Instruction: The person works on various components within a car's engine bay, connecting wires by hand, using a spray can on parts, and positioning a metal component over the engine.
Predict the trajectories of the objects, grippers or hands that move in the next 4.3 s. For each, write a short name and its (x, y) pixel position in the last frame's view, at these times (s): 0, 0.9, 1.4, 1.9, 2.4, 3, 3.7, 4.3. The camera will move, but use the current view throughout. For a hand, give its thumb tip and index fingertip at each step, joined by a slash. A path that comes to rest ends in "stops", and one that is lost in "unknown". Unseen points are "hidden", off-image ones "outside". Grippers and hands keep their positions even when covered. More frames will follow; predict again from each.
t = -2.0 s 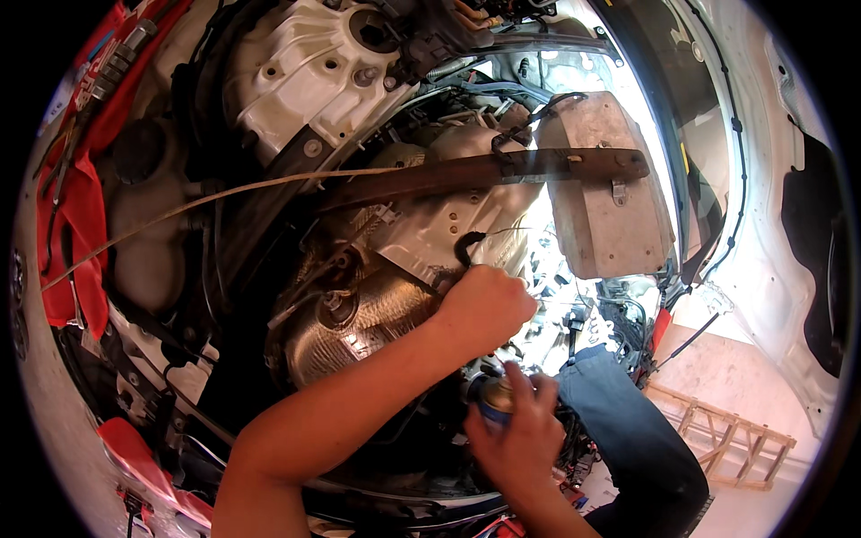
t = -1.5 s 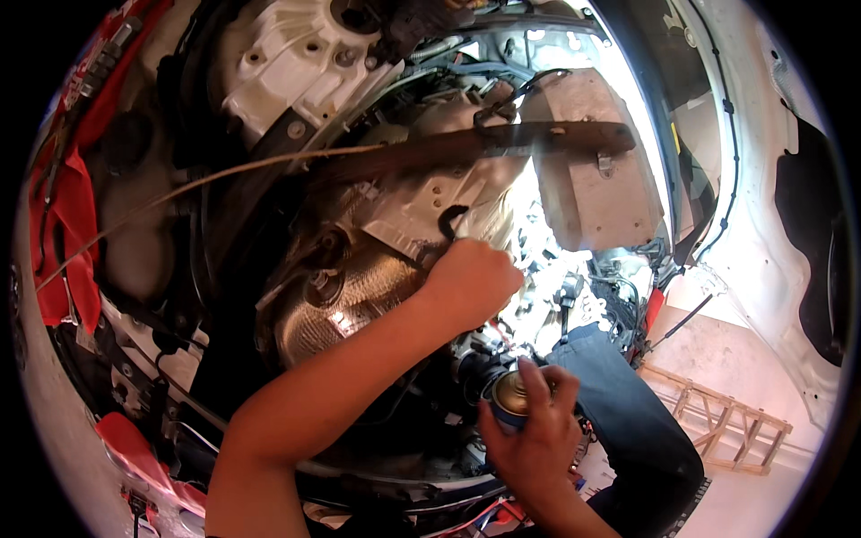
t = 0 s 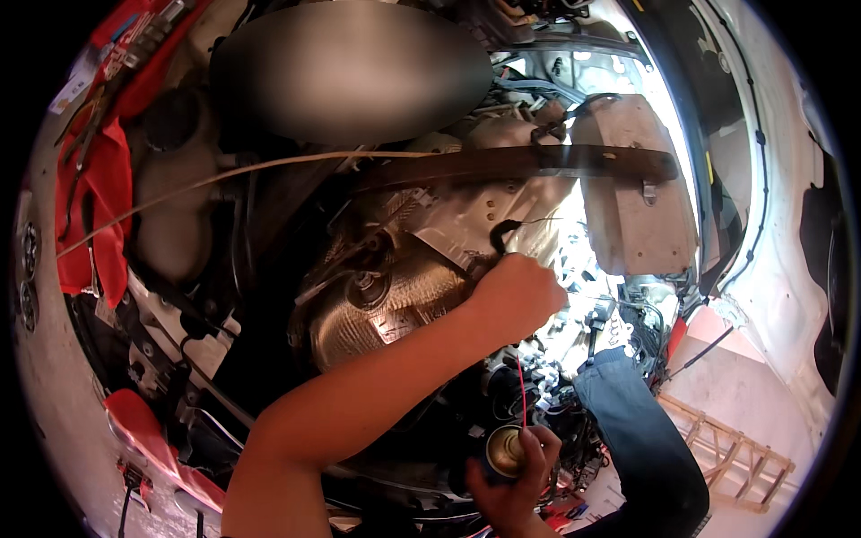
blue spray can with red straw: (502, 456) (483, 421) (484, 404) (484, 401) (481, 397) (538, 453) (688, 333) (627, 314)
thin sensor wire with connector: (502, 234) (500, 237) (500, 238) (501, 237) (501, 235) (501, 232) (490, 264) (503, 332)
left hand: (534, 298)/(526, 298) (532, 309)/(525, 307) (531, 307)/(526, 306) (533, 310)/(526, 306) (532, 302)/(528, 305) (533, 310)/(524, 305) (520, 331)/(527, 296) (520, 327)/(499, 327)
right hand: (475, 452)/(530, 415) (457, 426)/(494, 390) (462, 410)/(501, 369) (461, 402)/(500, 359) (463, 400)/(500, 357) (511, 456)/(572, 411) (680, 341)/(694, 294) (622, 329)/(616, 307)

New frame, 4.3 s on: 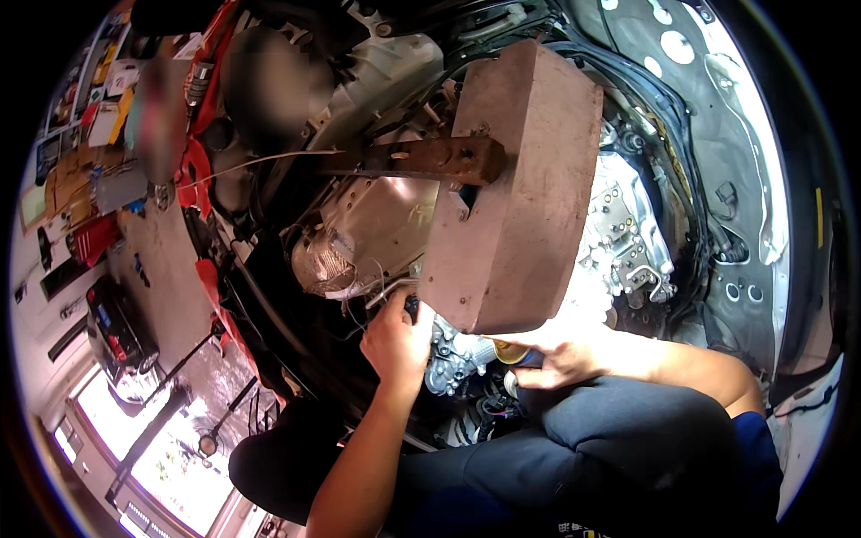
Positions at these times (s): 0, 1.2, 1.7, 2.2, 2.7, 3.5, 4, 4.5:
blue spray can with red straw: (522, 352) (429, 426) (339, 377) (349, 365) (341, 347) (337, 362) (356, 350) (361, 341)
thin sensor wire with connector: (390, 293) (324, 211) (384, 332) stops
left hand: (428, 300)/(411, 291) (305, 279)/(303, 265) (317, 396)/(345, 340) (352, 397)/(383, 366) (361, 396)/(378, 364) (369, 403)/(390, 369) (375, 395)/(390, 376) (374, 389)/(389, 376)
right hand: (519, 368)/(483, 331) (446, 439)/(372, 399) (339, 388)/(345, 350) (346, 368)/(363, 350) (342, 352)/(344, 316) (335, 367)/(337, 338) (348, 357)/(367, 322) (358, 340)/(373, 315)

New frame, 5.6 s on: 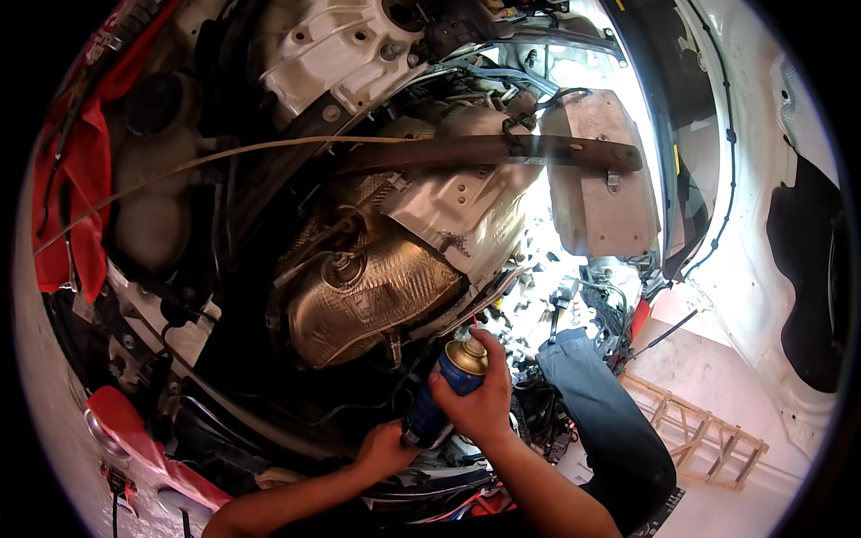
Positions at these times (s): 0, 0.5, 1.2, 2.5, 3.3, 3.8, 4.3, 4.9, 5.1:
blue spray can with red straw: (445, 387) (510, 395) (577, 266) (592, 241) (589, 244) (591, 247) (565, 262) stops
metal work lamp on a rusty arm: (597, 172) (597, 172) (597, 172) (597, 172) (597, 172) (597, 172) (597, 172) (581, 157) (590, 117)
left hand: (421, 443)/(416, 431) (420, 444)/(419, 432) (530, 364)/(524, 353) (581, 464)/(577, 466) (558, 479)/(551, 482) (521, 501)/(512, 504) (450, 225)/(453, 140) (467, 139)/(450, 104) (475, 121)/(455, 103)
right hand: (436, 376)/(472, 333) (493, 397)/(542, 340) (579, 241)/(603, 206) (575, 222)/(584, 165) (585, 219)/(586, 172) (596, 235)/(589, 196) (595, 242)/(584, 216) (547, 236)/(548, 213) (537, 229)/(534, 211)

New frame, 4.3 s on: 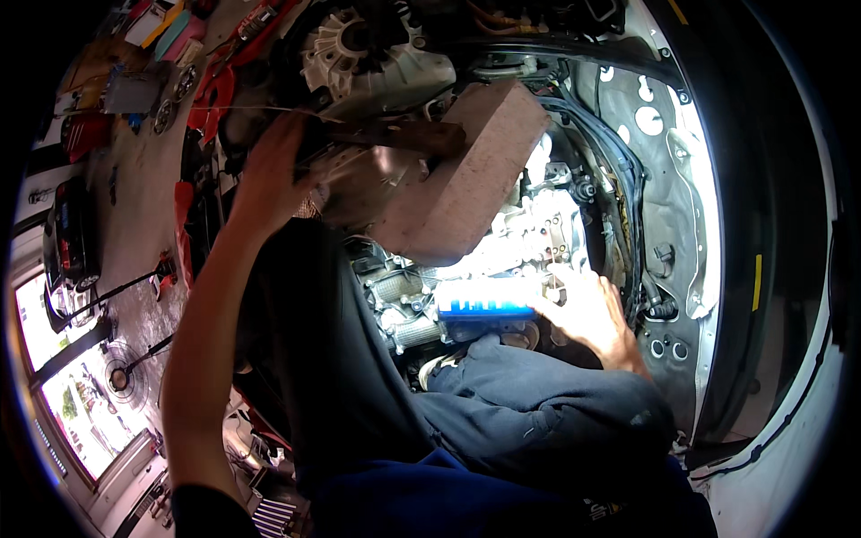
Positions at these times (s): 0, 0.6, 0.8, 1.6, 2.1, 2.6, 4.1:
metal work lamp on a rusty arm: (460, 169) (456, 147) (505, 111) (509, 113) (512, 116) (521, 123) (507, 71)
left hand: (317, 167)/(307, 113) (388, 124)/(374, 97) (412, 114)/(387, 97) (412, 125)/(388, 101) (415, 120)/(389, 97) (417, 122)/(396, 100) (488, 277)/(464, 249)
right hand: (537, 299)/(555, 269) (476, 254)/(475, 225) (480, 247)/(476, 224) (506, 262)/(481, 240) (508, 256)/(485, 236) (496, 282)/(481, 252) (505, 225)/(507, 219)

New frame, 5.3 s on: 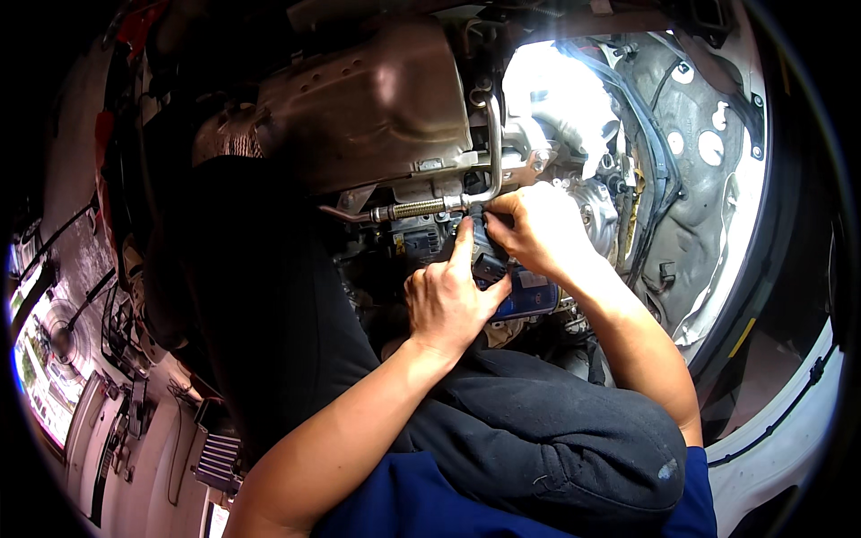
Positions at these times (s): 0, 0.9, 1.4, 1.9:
left hand: (505, 282)/(462, 219) (497, 286)/(467, 223) (498, 275)/(464, 221) (495, 258)/(473, 205)
right hand: (487, 217)/(497, 216) (489, 216)/(504, 220) (529, 241)/(527, 216) (505, 243)/(516, 193)

